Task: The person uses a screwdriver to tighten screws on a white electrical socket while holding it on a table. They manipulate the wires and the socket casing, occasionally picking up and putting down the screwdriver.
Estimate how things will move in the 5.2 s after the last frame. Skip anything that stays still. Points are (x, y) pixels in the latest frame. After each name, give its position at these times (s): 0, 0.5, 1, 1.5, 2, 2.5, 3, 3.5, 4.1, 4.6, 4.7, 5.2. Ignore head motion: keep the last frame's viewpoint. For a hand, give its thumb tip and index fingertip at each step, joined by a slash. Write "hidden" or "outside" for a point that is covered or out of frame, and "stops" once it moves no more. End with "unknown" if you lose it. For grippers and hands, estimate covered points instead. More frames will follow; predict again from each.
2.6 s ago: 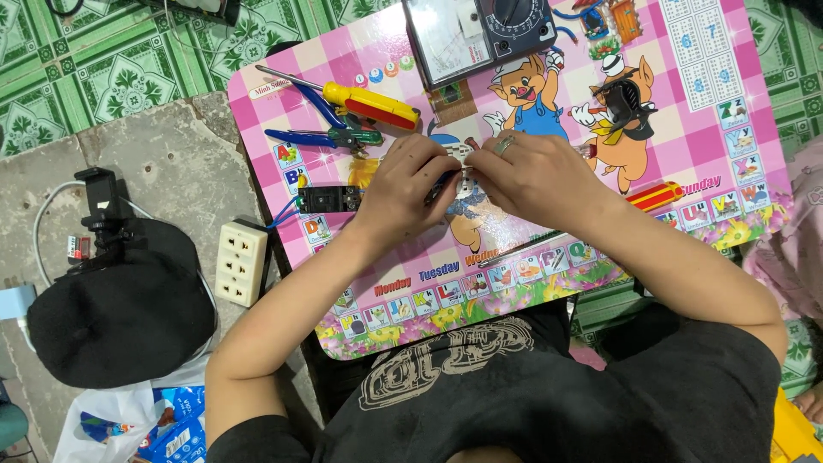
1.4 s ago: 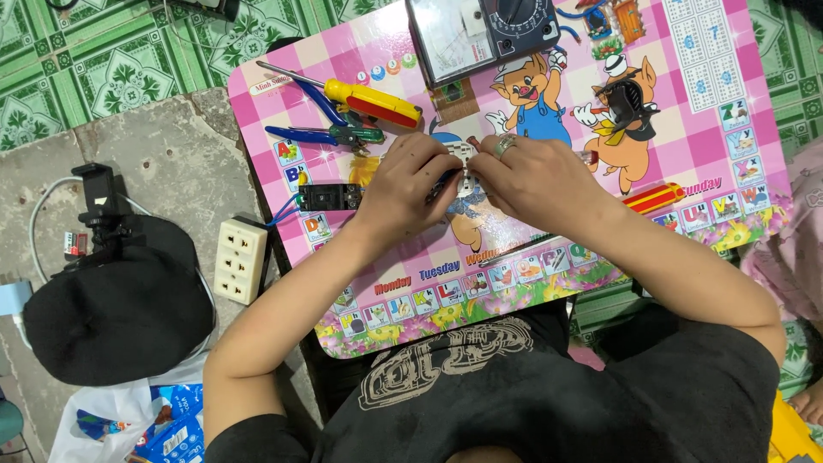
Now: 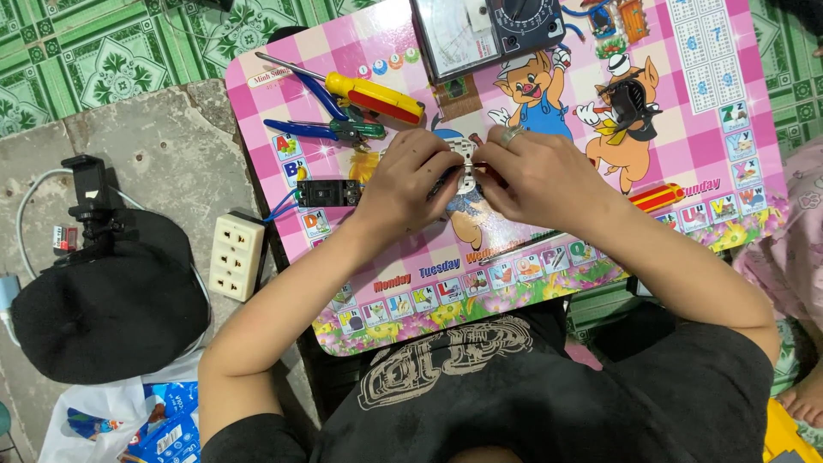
white electrical socket: (458, 165) (457, 163) (459, 163) (455, 165) (449, 168) (426, 169) (443, 190) (450, 191) (451, 199) (459, 193) (459, 193) (453, 189)
small red tester screwdriver: (481, 166) (473, 162) (477, 161) (473, 167) (510, 166) (474, 156) (538, 76) (531, 93) (543, 109) (531, 113) (531, 113) (526, 119)
black circuit breaker with blue wires: (329, 193) (329, 193) (329, 193) (329, 193) (329, 193) (329, 193) (329, 193) (329, 193) (323, 193) (320, 188) (320, 188) (313, 178)
left hand: (460, 167)/(462, 162) (456, 164)/(459, 163) (458, 163)/(462, 161) (457, 164)/(458, 164) (445, 191)/(443, 153) (411, 211)/(405, 152) (372, 194)/(444, 166) (449, 236)/(450, 160) (444, 230)/(468, 167) (429, 223)/(458, 192) (431, 227)/(450, 195) (429, 203)/(460, 187)
right hand: (483, 164)/(481, 162) (483, 158)/(481, 164) (491, 156)/(490, 157) (489, 160)/(487, 163) (521, 171)/(523, 166) (494, 154)/(496, 140) (542, 74)/(547, 67) (532, 88)/(529, 76) (542, 108)/(523, 79) (530, 115)/(517, 90) (527, 117)/(517, 94) (524, 121)/(516, 101)

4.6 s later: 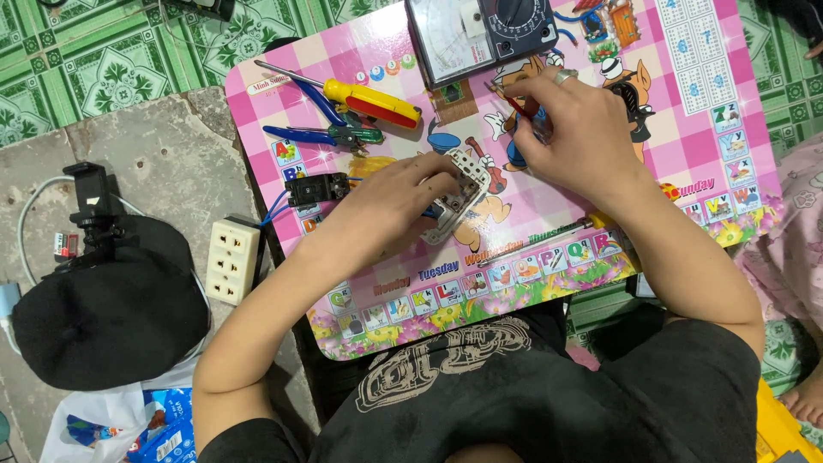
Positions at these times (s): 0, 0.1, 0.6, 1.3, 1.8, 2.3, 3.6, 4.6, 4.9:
white electrical socket: (455, 194) (455, 194) (449, 190) (447, 189) (450, 189) (447, 189) (437, 200) (446, 201) (445, 209)
short blue wire: (568, 36) (568, 36) (568, 36) (568, 36) (568, 36) (570, 66) (445, 198) (457, 201) (462, 202)
black circuit breaker with blue wires: (316, 189) (317, 189) (311, 180) (303, 175) stops
left hand: (426, 224)/(454, 193) (428, 229)/(446, 196) (425, 205)/(456, 188) (406, 199)/(451, 190) (405, 205)/(451, 190) (405, 203)/(451, 189) (448, 205)/(442, 197) (446, 207)/(442, 198) (462, 206)/(450, 196)
right hand: (524, 116)/(510, 93) (520, 119)/(510, 96) (517, 122)/(510, 103) (606, 66)/(592, 44) (596, 47)/(587, 22) (582, 74)/(571, 59) (457, 191)/(454, 197) (470, 191)/(460, 189) (471, 188)/(466, 191)

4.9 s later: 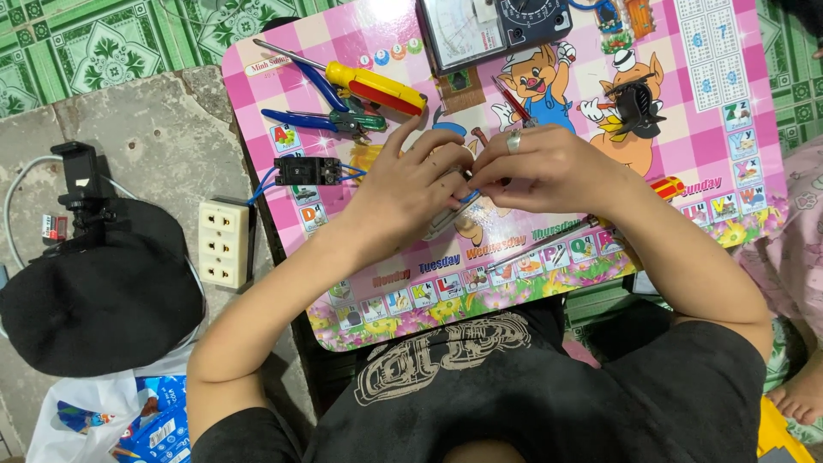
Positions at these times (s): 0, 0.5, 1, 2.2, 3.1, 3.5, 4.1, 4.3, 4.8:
white electrical socket: (450, 203) (450, 196) (448, 193) (450, 192) (454, 186) (454, 185) (461, 185) stops
right hand: (478, 183)/(473, 185) (479, 179)/(477, 185) (481, 183)/(477, 190) (481, 177)/(472, 182) (478, 181)/(473, 180) (479, 174)/(474, 172) (487, 168)/(479, 165) (478, 179)/(471, 181) (476, 176)/(466, 176)

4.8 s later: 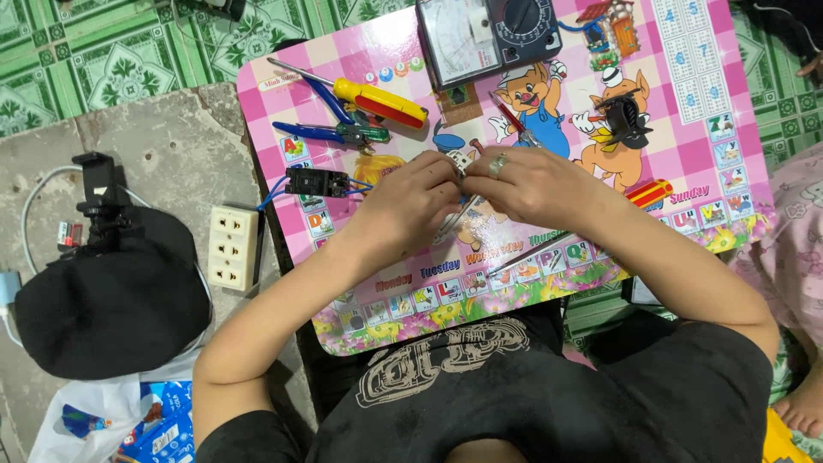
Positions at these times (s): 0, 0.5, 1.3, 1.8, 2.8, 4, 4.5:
white electrical socket: (458, 188) (458, 184) (469, 187) (466, 199) (468, 167) stops
small red tester screwdriver: (518, 126) (518, 126) (518, 126) (518, 126) (544, 147) (560, 166) (529, 200)
left hand: (460, 202)/(460, 197) (461, 203)/(456, 200) (461, 203)/(453, 204) (468, 215)/(484, 192) (479, 170)/(488, 148) (471, 239)/(483, 147) (486, 225)/(480, 137)
right hand: (475, 184)/(466, 184) (474, 187)/(469, 187) (519, 196)/(516, 144) outside (560, 169)/(560, 135) (538, 162)/(548, 141) (511, 187)/(501, 178)

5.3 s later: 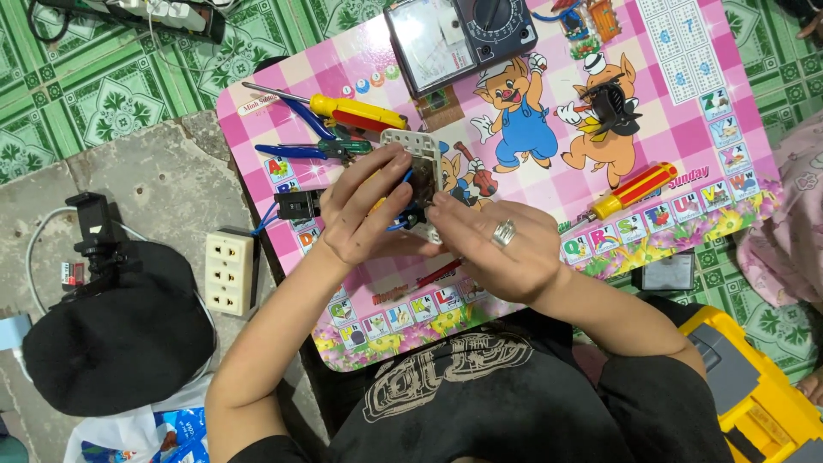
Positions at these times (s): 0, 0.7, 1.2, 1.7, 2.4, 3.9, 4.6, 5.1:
white electrical socket: (414, 184) (417, 181) (408, 178) (406, 178) (427, 177) (444, 181) stops
small red tester screwdriver: (444, 270) (441, 257) (445, 256) (448, 249) (513, 157) (494, 184) (484, 184) (477, 189)
left hand: (441, 226)/(423, 186) (452, 234)/(425, 176) (455, 238)/(405, 157) (458, 237)/(399, 153) (469, 219)/(443, 152) (452, 196)/(458, 158) stops
right hand: (449, 214)/(426, 206) (455, 219)/(433, 204) (434, 218)/(419, 186) (460, 196)/(422, 179) (517, 153)/(513, 152) (471, 187)/(472, 181) (476, 185)/(459, 180) (476, 191)/(457, 177)

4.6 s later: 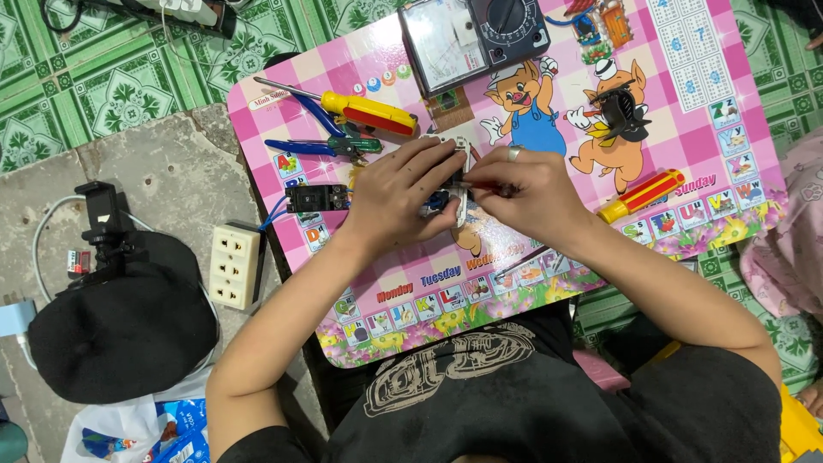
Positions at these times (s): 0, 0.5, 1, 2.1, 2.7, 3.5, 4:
small red tester screwdriver: (490, 185) (483, 190) (486, 187) (490, 180) (479, 178) stops
right hand: (482, 186)/(466, 180) (482, 191)/(464, 177) (478, 185)/(463, 171) (496, 193)/(467, 153) (485, 175)/(486, 176) stops

